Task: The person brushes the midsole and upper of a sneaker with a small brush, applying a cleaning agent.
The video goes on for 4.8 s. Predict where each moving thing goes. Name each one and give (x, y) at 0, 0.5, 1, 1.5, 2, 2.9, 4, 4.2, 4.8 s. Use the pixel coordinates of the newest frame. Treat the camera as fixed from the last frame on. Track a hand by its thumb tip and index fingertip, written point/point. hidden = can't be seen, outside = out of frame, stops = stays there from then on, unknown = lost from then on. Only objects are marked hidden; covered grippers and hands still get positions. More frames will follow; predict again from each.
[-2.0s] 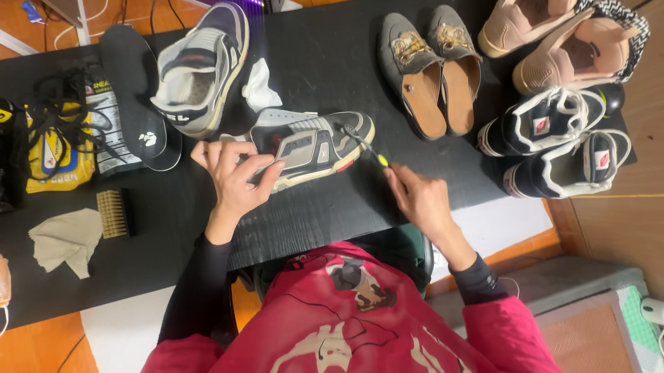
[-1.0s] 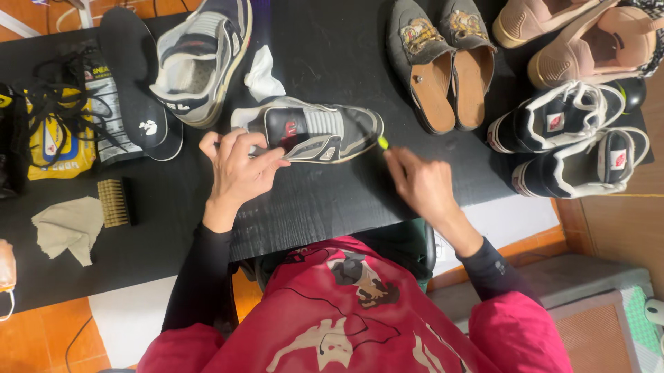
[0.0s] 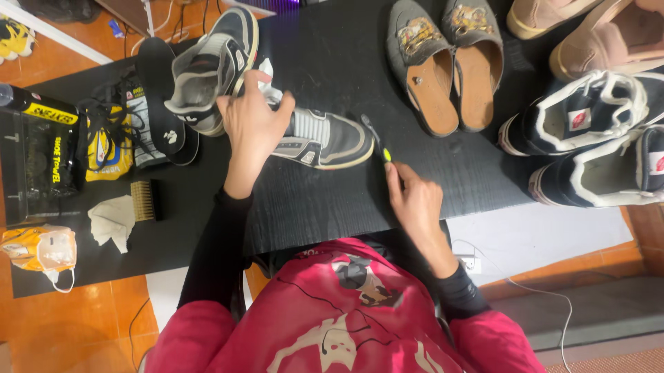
grey and black sneaker: (306, 138) (304, 124) (295, 148) (295, 148) (295, 137) (266, 134) (308, 82) (305, 76) (273, 59)
black and green toothbrush: (383, 148) (400, 139) (396, 151) (397, 154) (397, 149) (368, 140) (383, 106) (368, 85) (333, 52)
left hand: (287, 93)/(266, 79) (292, 140)/(258, 127) (294, 174)/(263, 174) (292, 176)/(266, 181) (275, 159)/(253, 153) (226, 196)/(224, 173) (289, 59)/(297, 69) (271, 24)/(281, 44) (215, 8)/(229, 14)
right hand: (389, 165)/(393, 166) (408, 160)/(407, 155) (397, 172)/(399, 170) (400, 177)/(400, 173) (400, 168)/(396, 165) (374, 159)/(369, 158) (391, 140)/(388, 133) (374, 124)/(374, 113) (347, 88)/(352, 83)

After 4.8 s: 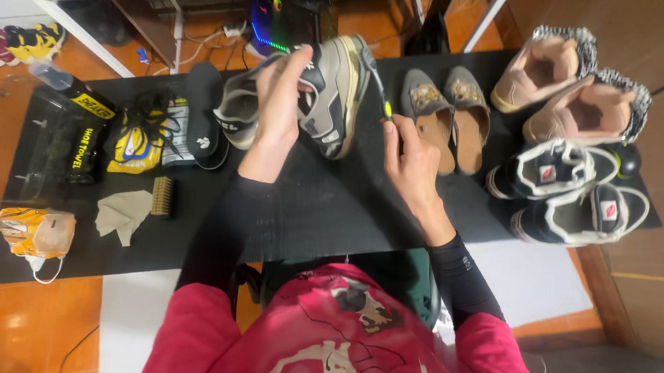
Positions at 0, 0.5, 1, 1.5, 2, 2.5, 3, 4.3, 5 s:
grey and black sneaker: (334, 95) (318, 90) (325, 86) (324, 84) (327, 84) (330, 86) (328, 90) (331, 97) (293, 174)
black and green toothbrush: (383, 98) (376, 102) (366, 97) (377, 83) (411, 79) (383, 102) (386, 131) (420, 107) (334, 217)
left hand: (304, 52)/(309, 58) (291, 37)/(295, 56) (296, 32)/(303, 50) (296, 31)/(301, 50) (298, 32)/(302, 49) (299, 36)/(307, 47) (293, 38)/(305, 43) (300, 46)/(307, 52) (251, 196)/(250, 190)
right hand: (389, 125)/(391, 123) (390, 121)/(393, 114) (384, 112)/(388, 104) (399, 93)/(399, 87) (431, 86)/(430, 84) (406, 109)/(404, 105) (409, 133)/(405, 127) (434, 114)/(432, 115) (347, 230)/(349, 226)

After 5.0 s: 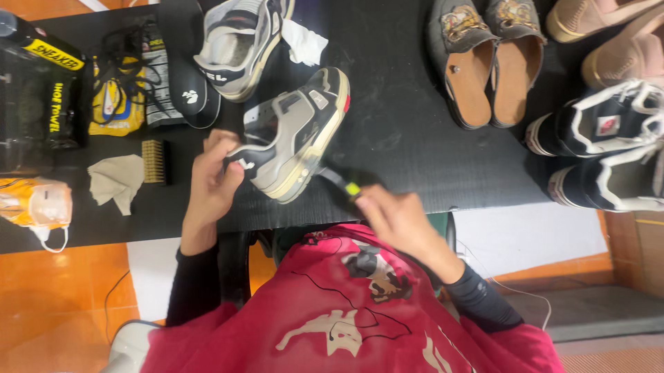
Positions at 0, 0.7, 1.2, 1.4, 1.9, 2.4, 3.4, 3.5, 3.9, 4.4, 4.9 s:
grey and black sneaker: (296, 135) (287, 142) (275, 136) (275, 137) (293, 147) (295, 150) (289, 143) (289, 142) (291, 146) (283, 164) (303, 164)
black and green toothbrush: (344, 184) (349, 149) (339, 145) (359, 114) (366, 148) (376, 133) (369, 149) (374, 128) (364, 140) (378, 141) (361, 168)
left hand: (247, 162)/(246, 154) (229, 177)/(233, 172) (218, 166)/(226, 160) (217, 170)/(226, 163) (222, 174)/(229, 168) (220, 184)/(237, 177) (251, 162)/(257, 162) (250, 162)/(258, 162) (248, 159)/(256, 161) (243, 194)/(257, 194) (295, 207)/(304, 202)
right hand: (359, 200)/(361, 194) (367, 166)/(372, 163) (356, 162)/(360, 157) (369, 136)/(376, 135) (381, 158)/(383, 155) (388, 158)/(396, 155) (381, 159)/(384, 154) (387, 150)/(392, 146) (381, 151)/(381, 146) (392, 163)/(394, 160) (380, 188)/(386, 184)

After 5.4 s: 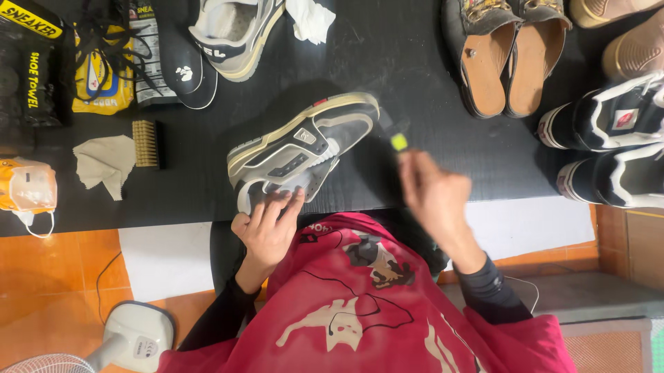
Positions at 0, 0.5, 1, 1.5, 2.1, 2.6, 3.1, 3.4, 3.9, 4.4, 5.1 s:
grey and black sneaker: (299, 148) (299, 150) (298, 142) (292, 122) (293, 132) (300, 136) (295, 124) (283, 120) (281, 119) (282, 114) (285, 113)
black and green toothbrush: (393, 134) (374, 150) (411, 126) (384, 127) (372, 156) (345, 177) (341, 157) (323, 121) (316, 114) (283, 126) (286, 120)
left hand: (290, 203)/(300, 191) (289, 203)/(299, 191) (287, 198)/(298, 190) (278, 169)/(285, 164) (274, 179)/(289, 174) (284, 184)/(296, 180) (280, 174)/(291, 166) (279, 159)/(276, 149) (242, 128)/(236, 134) (240, 116)/(241, 123) (243, 114)/(244, 122)
right hand: (402, 159)/(408, 166) (393, 170)/(397, 168) (420, 154)/(426, 155) (397, 149)/(395, 146) (391, 174)/(393, 168) (369, 195)/(381, 194) (372, 174)/(375, 162) (347, 140)/(354, 136) (339, 129)/(345, 125) (303, 143)/(318, 145) (300, 142)/(313, 149)

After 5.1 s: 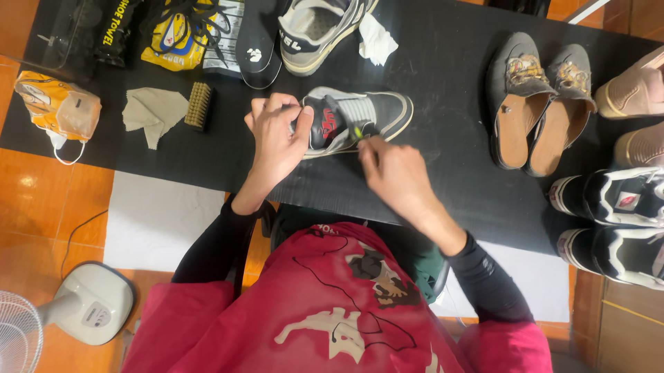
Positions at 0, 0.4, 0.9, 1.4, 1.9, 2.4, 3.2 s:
grey and black sneaker: (345, 121) (343, 122) (344, 121) (350, 124) (360, 124) (355, 145) (354, 133)
black and green toothbrush: (352, 126) (362, 134) (366, 137) (417, 132) (423, 149) (422, 153) (413, 151)
left hand: (310, 112)/(305, 120) (307, 107)/(303, 121) (310, 108)/(305, 119) (313, 110)/(307, 118) (340, 167)/(316, 151) (326, 131)/(314, 134) (328, 115)/(321, 129)
right hand: (360, 148)/(366, 158) (366, 160)/(376, 168) (371, 162)/(380, 166) (421, 154)/(426, 161) (427, 170)/(432, 173) (427, 176)/(426, 179) (422, 173)/(429, 182)

